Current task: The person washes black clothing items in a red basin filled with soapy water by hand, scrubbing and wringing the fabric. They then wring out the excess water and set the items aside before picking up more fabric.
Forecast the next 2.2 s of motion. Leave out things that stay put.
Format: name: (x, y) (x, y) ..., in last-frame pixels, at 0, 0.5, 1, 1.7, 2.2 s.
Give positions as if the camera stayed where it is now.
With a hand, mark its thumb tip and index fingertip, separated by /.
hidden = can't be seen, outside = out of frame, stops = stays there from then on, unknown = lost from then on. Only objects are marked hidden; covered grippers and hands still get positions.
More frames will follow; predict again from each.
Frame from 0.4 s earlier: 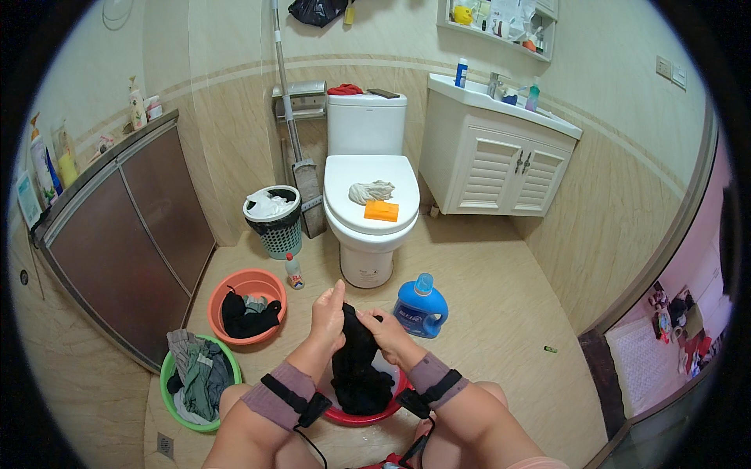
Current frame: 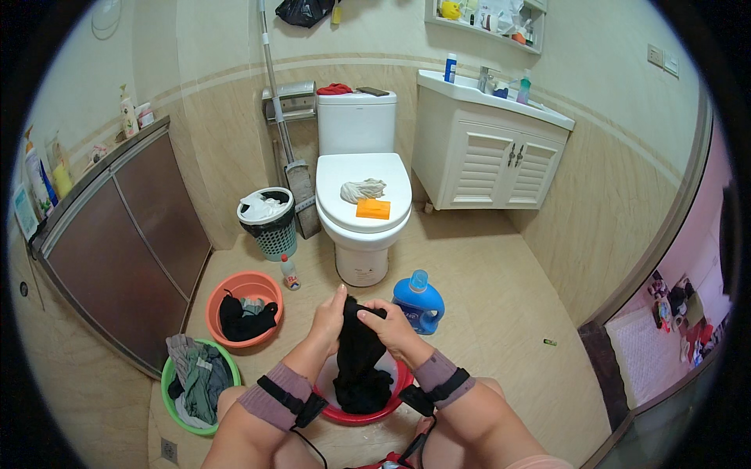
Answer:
black garment: (360, 361) (358, 380) (368, 371) (366, 371) (361, 385)
left hand: (338, 286)/(347, 298) (349, 300)/(360, 310) (355, 305)/(371, 312) (353, 306)/(370, 311) (344, 305)/(356, 315)
right hand: (357, 314)/(357, 311) (342, 326)/(354, 331) (364, 302)/(369, 310) (358, 306)/(365, 315) (343, 315)/(351, 322)

